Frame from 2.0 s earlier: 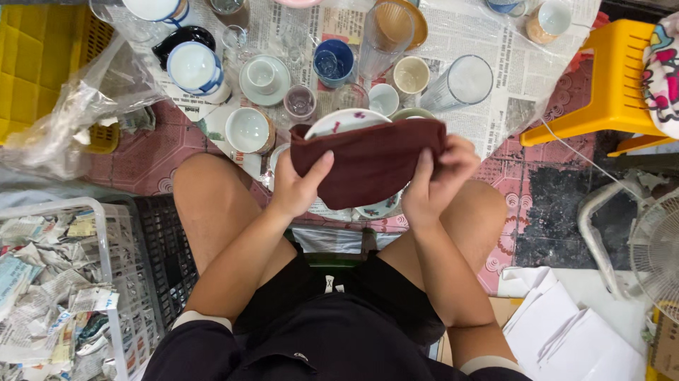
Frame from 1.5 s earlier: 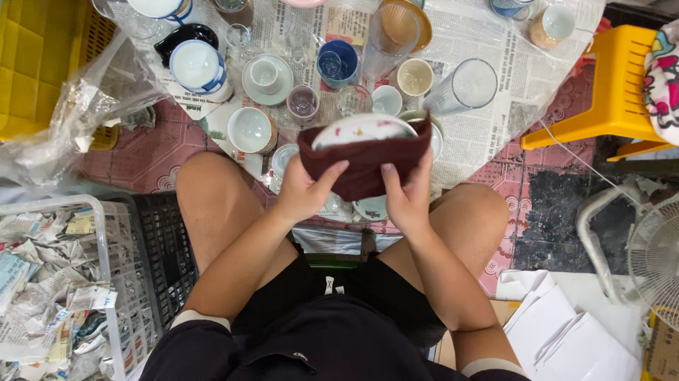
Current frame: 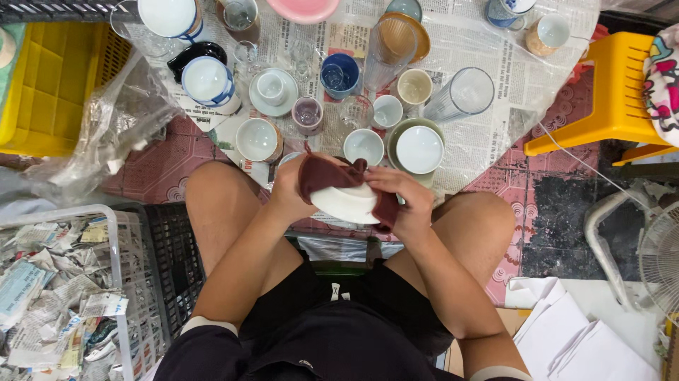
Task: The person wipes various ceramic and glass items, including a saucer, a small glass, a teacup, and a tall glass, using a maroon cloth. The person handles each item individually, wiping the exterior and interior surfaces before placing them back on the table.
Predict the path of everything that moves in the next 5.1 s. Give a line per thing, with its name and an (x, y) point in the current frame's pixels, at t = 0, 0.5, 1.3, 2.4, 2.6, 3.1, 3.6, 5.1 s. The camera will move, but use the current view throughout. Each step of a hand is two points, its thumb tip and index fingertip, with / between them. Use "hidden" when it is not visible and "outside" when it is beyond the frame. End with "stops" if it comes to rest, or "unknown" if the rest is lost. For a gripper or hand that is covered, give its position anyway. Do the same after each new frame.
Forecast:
white saucer with colorful pattern: (345, 201) (348, 175) (348, 170) (347, 186) (344, 182) (347, 164) (364, 165) (355, 167)
maroon cloth: (342, 178) (350, 186) (352, 182) (343, 190) (342, 186) (349, 177) (365, 183) (350, 184)
left hand: (345, 191)/(340, 169) (332, 182)/(337, 162) (342, 178)/(343, 158) (353, 192)/(337, 173) (345, 177)/(336, 164) (339, 161)/(337, 151) (344, 179)/(338, 157) (335, 176)/(335, 159)
right hand: (369, 191)/(373, 182) (389, 181)/(378, 164) (379, 174)/(389, 161) (368, 185)/(375, 177) (373, 184)/(378, 182) (375, 182)/(376, 165) (396, 179)/(404, 157) (383, 187)/(406, 155)

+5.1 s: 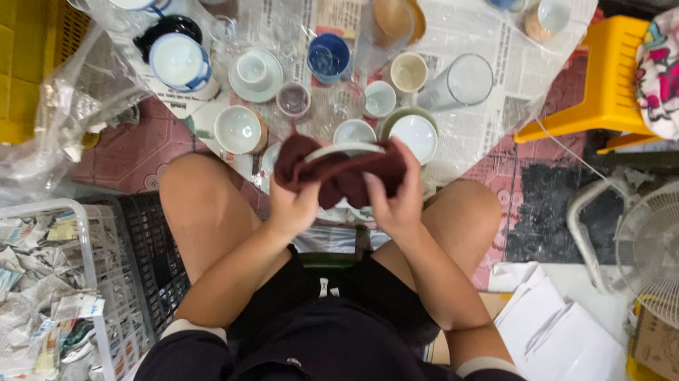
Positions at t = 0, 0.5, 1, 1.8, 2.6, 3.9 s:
white saucer with colorful pattern: (344, 157) (375, 157) (342, 177) (373, 212) (329, 178) (337, 185)
maroon cloth: (339, 175) (374, 177) (349, 192) (367, 198) (334, 187) (331, 192)
left hand: (323, 167)/(323, 149) (354, 181)/(358, 165) (331, 189)/(339, 174) (349, 202)/(360, 184) (331, 184)/(319, 167) (332, 193)/(316, 172)
right hand: (373, 177)/(398, 144) (414, 171)/(426, 152) (392, 194)/(385, 170) (447, 167)/(435, 120) (373, 191)/(364, 172) (380, 193)/(361, 169)

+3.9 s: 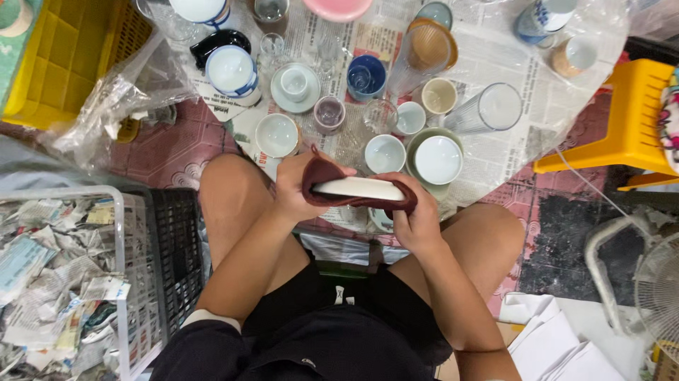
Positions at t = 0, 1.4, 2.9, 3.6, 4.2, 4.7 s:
white saucer with colorful pattern: (359, 189) (378, 185) (358, 188) (390, 169) (310, 267) (348, 225)
maroon cloth: (352, 196) (368, 199) (361, 193) (390, 194) (318, 248) (360, 201)
left hand: (355, 196)/(343, 174) (351, 183)/(355, 169) (351, 181)/(360, 166) (366, 192)/(372, 173) (370, 234)/(404, 169) (332, 175)/(357, 171)
right hand: (398, 201)/(382, 177) (392, 207)/(396, 193) (378, 203)/(370, 183) (417, 193)/(416, 172) (338, 257)/(329, 247) (389, 213)/(383, 192)

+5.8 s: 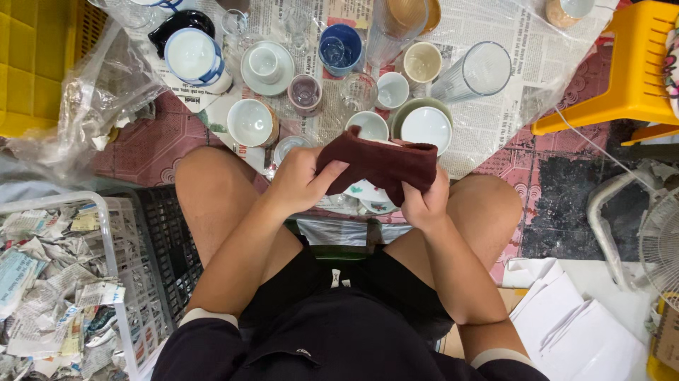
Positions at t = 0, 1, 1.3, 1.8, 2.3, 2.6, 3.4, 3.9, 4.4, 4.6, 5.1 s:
white saucer with colorful pattern: (373, 175) (386, 167) (394, 160) (375, 146) (374, 163) (349, 138) (365, 168) (374, 159) (402, 144) (391, 139) (355, 180)
maroon cloth: (376, 166) (384, 168) (384, 171) (368, 163) (369, 167) (372, 142) (363, 158) (375, 149) (399, 159) (391, 157) (355, 164)
left hand: (345, 166)/(341, 165) (350, 168)/(354, 165) (350, 168)/(352, 170) (332, 153)/(332, 166) (335, 156)/(337, 162) (311, 130)/(318, 138) (337, 160)/(337, 145) (346, 152)/(347, 137) (378, 174)/(376, 153) (364, 168)/(362, 146) (321, 143)/(328, 145)
right hand: (406, 173)/(401, 152) (411, 171)/(416, 152) (411, 176)/(416, 162) (394, 170)/(410, 141) (396, 179)/(403, 139) (434, 158)/(461, 138) (382, 165)/(381, 146) (402, 153)/(401, 140) (430, 160)/(429, 149) (425, 160)/(425, 147) (393, 168)/(387, 143)

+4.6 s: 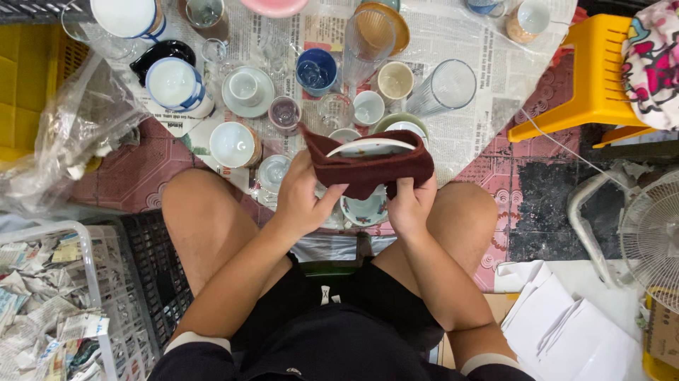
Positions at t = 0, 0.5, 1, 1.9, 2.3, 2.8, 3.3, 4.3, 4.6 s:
white saucer with colorful pattern: (369, 153) (337, 195) (362, 184) (364, 171) (353, 171) (368, 171) (349, 173) (325, 187) (343, 176)
maroon cloth: (370, 170) (336, 179) (357, 164) (360, 167) (359, 181) (365, 185) (351, 184) (317, 196) (332, 191)
left hand: (344, 183)/(341, 162) (300, 162)/(309, 163) (354, 200)/(336, 165) (310, 163)/(314, 153) (321, 175)/(324, 155) (332, 181)/(326, 169) (315, 170)/(317, 162) (307, 179)/(280, 163) (303, 174)/(302, 154)
right hand: (404, 172)/(403, 159) (374, 181)/(367, 157) (396, 167)/(384, 149) (397, 162)/(387, 145) (374, 183)/(386, 161) (393, 179)/(388, 167) (379, 184)/(378, 163) (334, 197)/(342, 186) (349, 192)/(359, 177)

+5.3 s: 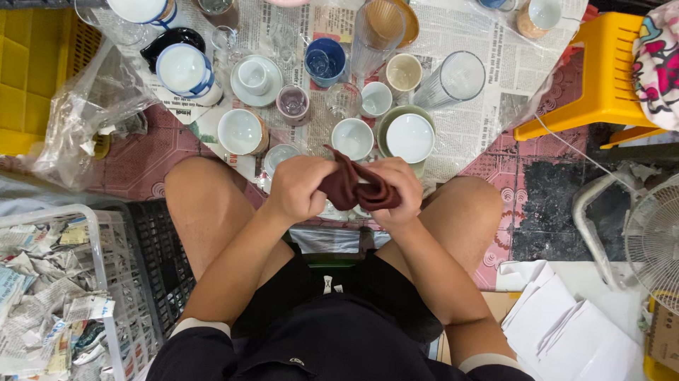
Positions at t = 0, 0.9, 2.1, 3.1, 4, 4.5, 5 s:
white saucer with colorful pattern: hidden (369, 156) (355, 152) (350, 142) (366, 174) (368, 175) (365, 138)
maroon cloth: (358, 186) (360, 177) (347, 170) (344, 160) (363, 169) (373, 197) (348, 161)
left hand: (321, 187)/(334, 165) (326, 170)/(319, 147) (307, 164)/(310, 153) (309, 142)/(310, 129) (328, 159)/(330, 141) (355, 185)/(367, 179) (322, 161)/(328, 158)
right hand: (359, 184)/(372, 168) (377, 179)/(385, 162) (376, 172)/(377, 155) (369, 171)/(369, 149) (393, 178)/(388, 151) (385, 198)/(397, 165) (396, 187)/(410, 143)

